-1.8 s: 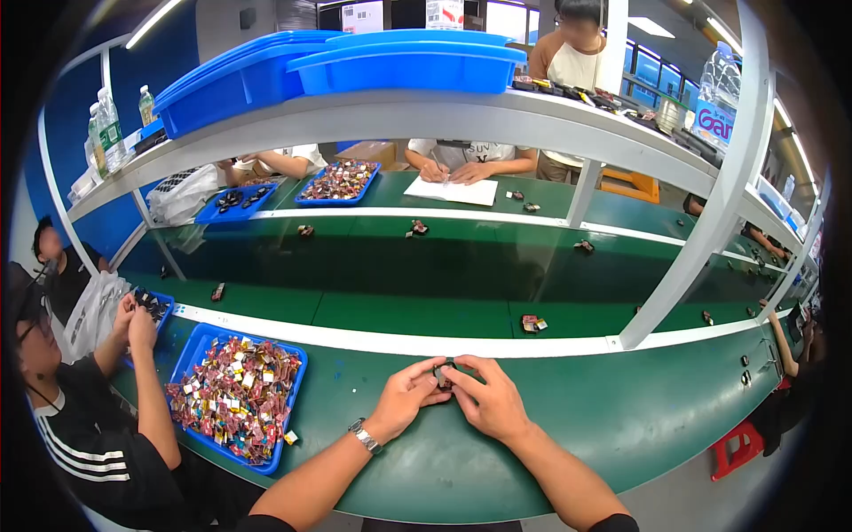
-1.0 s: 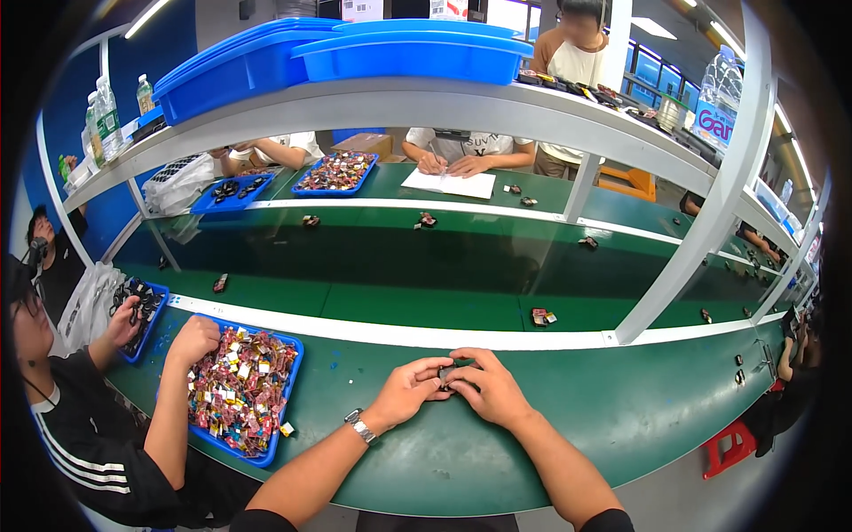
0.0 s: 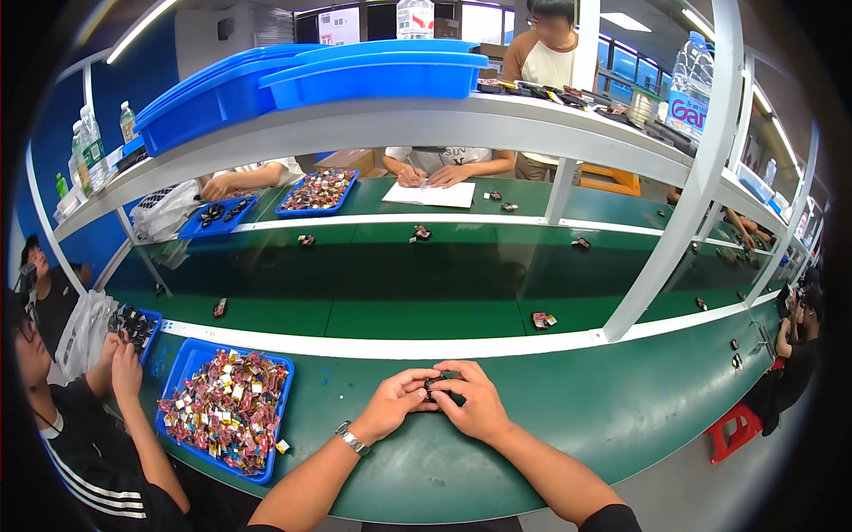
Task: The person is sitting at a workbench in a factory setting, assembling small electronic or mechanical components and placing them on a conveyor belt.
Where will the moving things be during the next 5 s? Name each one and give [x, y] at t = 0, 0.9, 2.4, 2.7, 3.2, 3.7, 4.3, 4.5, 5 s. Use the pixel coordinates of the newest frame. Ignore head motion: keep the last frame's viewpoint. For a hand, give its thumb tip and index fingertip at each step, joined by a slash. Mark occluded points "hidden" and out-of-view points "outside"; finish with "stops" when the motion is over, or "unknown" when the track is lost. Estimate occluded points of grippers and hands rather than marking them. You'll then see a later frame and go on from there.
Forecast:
small black casing with circuit board: [434, 388] [426, 387] [424, 388] [429, 389] [430, 390] [428, 391] [466, 318] [479, 318] [511, 316]
left hand: [424, 391]/[437, 375] [418, 387]/[427, 376] [421, 386]/[431, 373] [423, 386]/[433, 375] [424, 388]/[430, 378] [424, 391]/[429, 377] [425, 389]/[431, 382] [444, 403]/[446, 400] [456, 403]/[451, 394]
right hand: [438, 395]/[434, 387] [432, 399]/[426, 386] [435, 392]/[433, 384] [438, 390]/[435, 382] [436, 388]/[435, 374] [435, 387]/[433, 373] [471, 305]/[474, 299] [441, 309]/[442, 301] [280, 319]/[299, 299]

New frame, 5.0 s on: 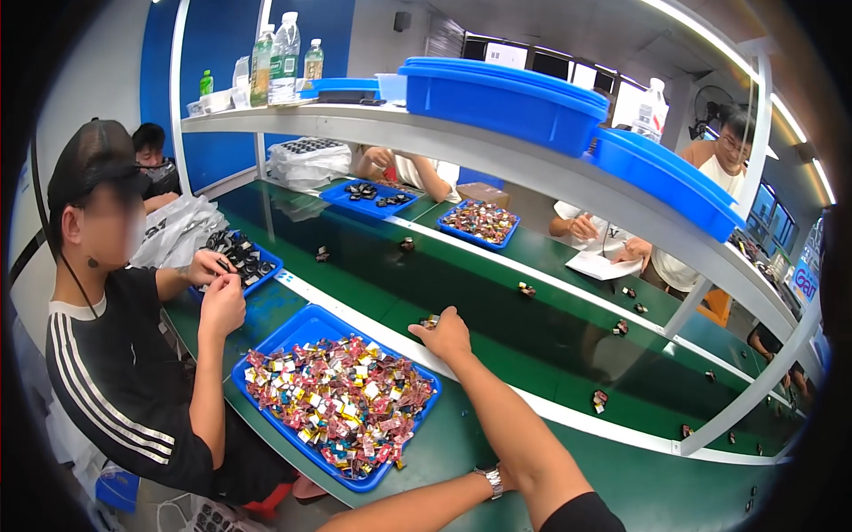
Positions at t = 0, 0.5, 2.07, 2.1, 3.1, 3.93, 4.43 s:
small black casing with circuit board: [430, 322] [557, 371] [624, 449] [624, 450] [625, 453] [629, 450] [630, 448]
left hand: [561, 466]/[558, 457] [552, 442]/[554, 444] [540, 445]/[550, 433] [540, 445]/[550, 434] [543, 453]/[553, 440] [536, 446]/[546, 436] [536, 442]/[545, 434]
right hand: [420, 329]/[446, 318] [525, 381]/[543, 359] [555, 453]/[558, 442] [554, 453]/[558, 443] [552, 459]/[553, 452] [547, 457]/[551, 446] [548, 456]/[550, 443]

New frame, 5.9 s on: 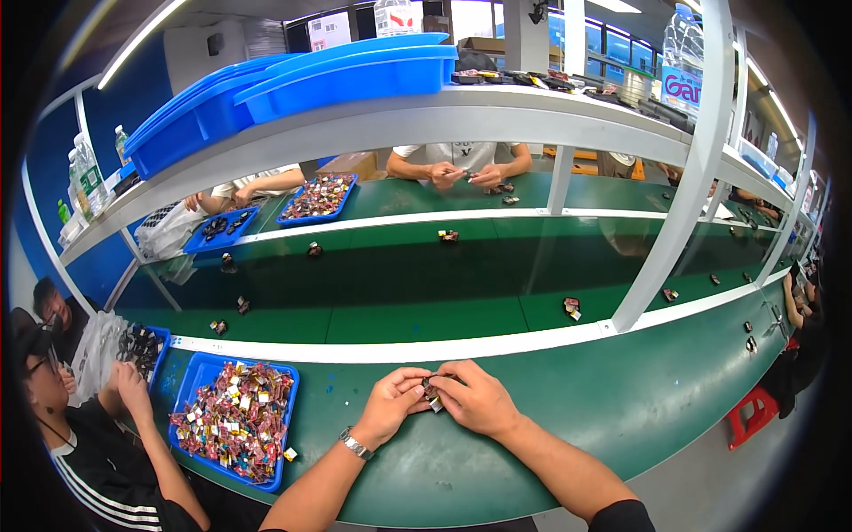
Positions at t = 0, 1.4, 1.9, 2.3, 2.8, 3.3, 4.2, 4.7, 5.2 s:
small black casing with circuit board: [433, 392] [431, 391] [429, 390] [428, 390] [425, 389] [424, 388] [441, 367] [471, 309] [510, 308]
left hand: [422, 386]/[428, 375] [424, 390]/[431, 378] [423, 389]/[428, 377] [422, 389]/[427, 376] [421, 389]/[425, 377] [420, 389]/[424, 377] [425, 382]/[430, 366] [435, 400]/[414, 404] [461, 411]/[452, 408]
right hand: [444, 393]/[435, 382] [440, 393]/[437, 383] [442, 392]/[439, 386] [444, 392]/[439, 386] [441, 392]/[435, 385] [444, 391]/[435, 383] [435, 379]/[433, 361] [447, 313]/[454, 292] [317, 313]/[331, 284]

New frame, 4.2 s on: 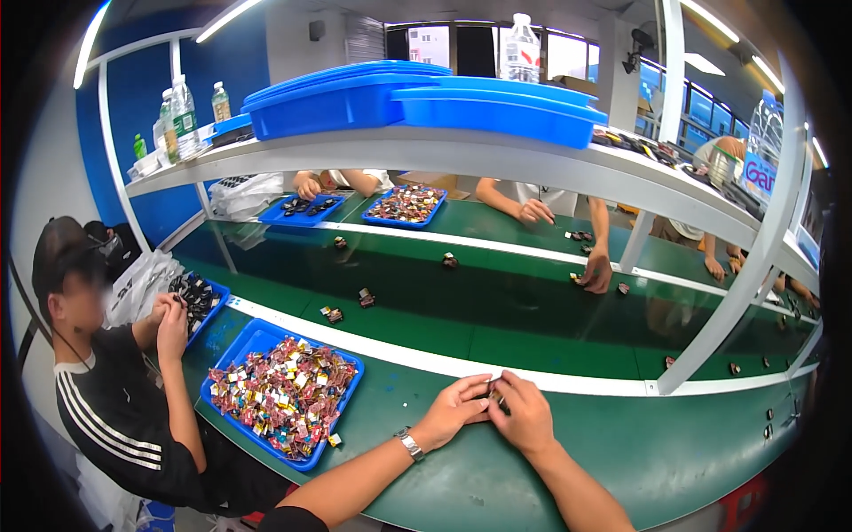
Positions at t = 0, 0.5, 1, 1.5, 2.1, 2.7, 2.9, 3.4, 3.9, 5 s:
small black casing with circuit board: [495, 391] [535, 343] [575, 351] stops
small black casing with circuit board: [366, 298] [366, 298] [366, 298] [403, 289] [494, 407] stops
left hand: [485, 401]/[492, 387] [490, 420]/[468, 419] [510, 436]/[501, 430] [510, 418]/[492, 424] [484, 402]/[496, 395] [484, 413]/[494, 390] [484, 414]/[496, 391] [484, 416]/[495, 397] [483, 409]/[492, 399] [482, 410]/[491, 399]
right hand: [495, 401]/[499, 383] [518, 342]/[529, 323] [391, 311]/[410, 288] [425, 307]/[428, 284] [505, 419]/[515, 387] [506, 409]/[502, 395] [502, 413]/[499, 402] [495, 422]/[494, 416] [491, 420]/[492, 412] [493, 420]/[491, 408]

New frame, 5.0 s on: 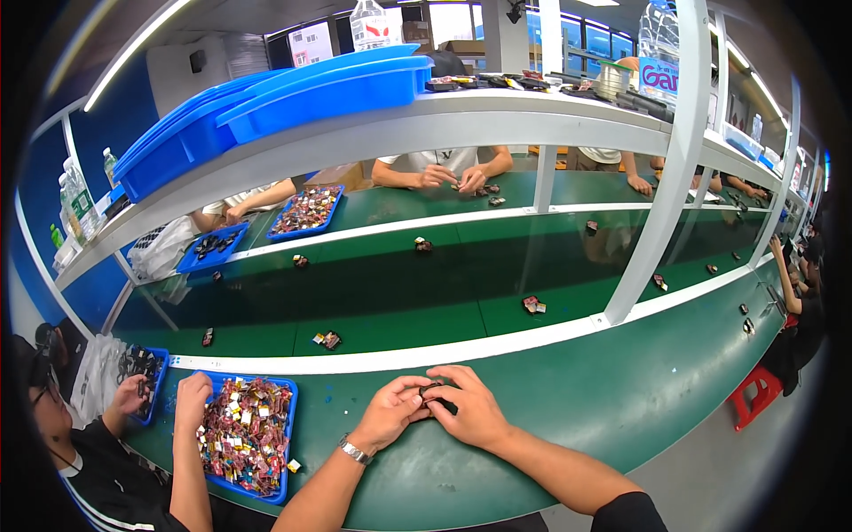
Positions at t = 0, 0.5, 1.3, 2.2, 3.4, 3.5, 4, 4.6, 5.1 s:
small black casing with circuit board: [430, 395] [426, 393] [429, 397] [433, 399] [461, 306] [490, 305] stops
small black casing with circuit board: [328, 340] [328, 340] [328, 340] [328, 340] [328, 340] [328, 340] [439, 391] stops
left hand: [420, 397]/[428, 383] [417, 392]/[423, 379] [419, 390]/[426, 377] [423, 390]/[428, 381] [412, 385]/[412, 390] [404, 378]/[405, 383] [409, 374]/[425, 386] [416, 386]/[429, 373] [424, 398]/[431, 373]
right hand: [434, 404]/[427, 393] [431, 404]/[422, 391] [440, 396]/[431, 387] [434, 388]/[433, 380] [441, 307]/[444, 294] [400, 341]/[415, 314] [429, 410]/[421, 373] [435, 399]/[431, 387] [436, 394]/[435, 389]

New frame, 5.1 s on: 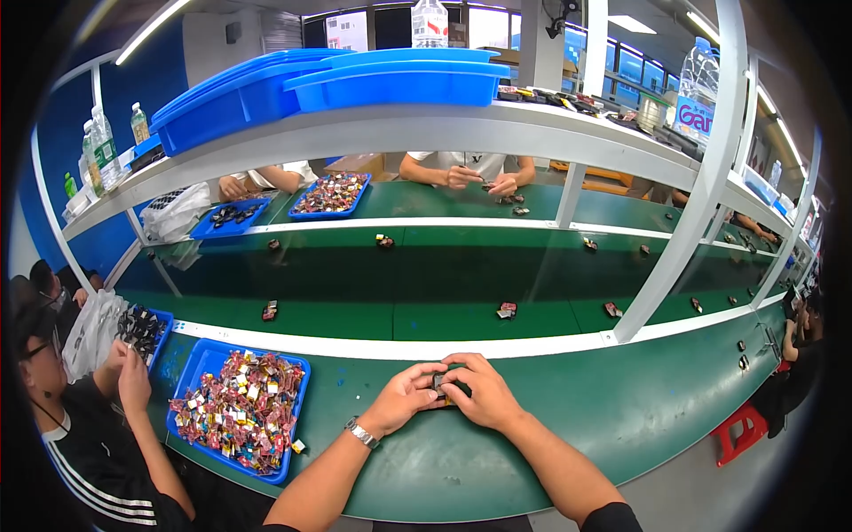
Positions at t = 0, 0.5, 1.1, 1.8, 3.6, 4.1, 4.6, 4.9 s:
left hand: [436, 391]/[445, 367] [433, 384]/[442, 373] [425, 383]/[436, 372] [426, 380]/[433, 371] stops

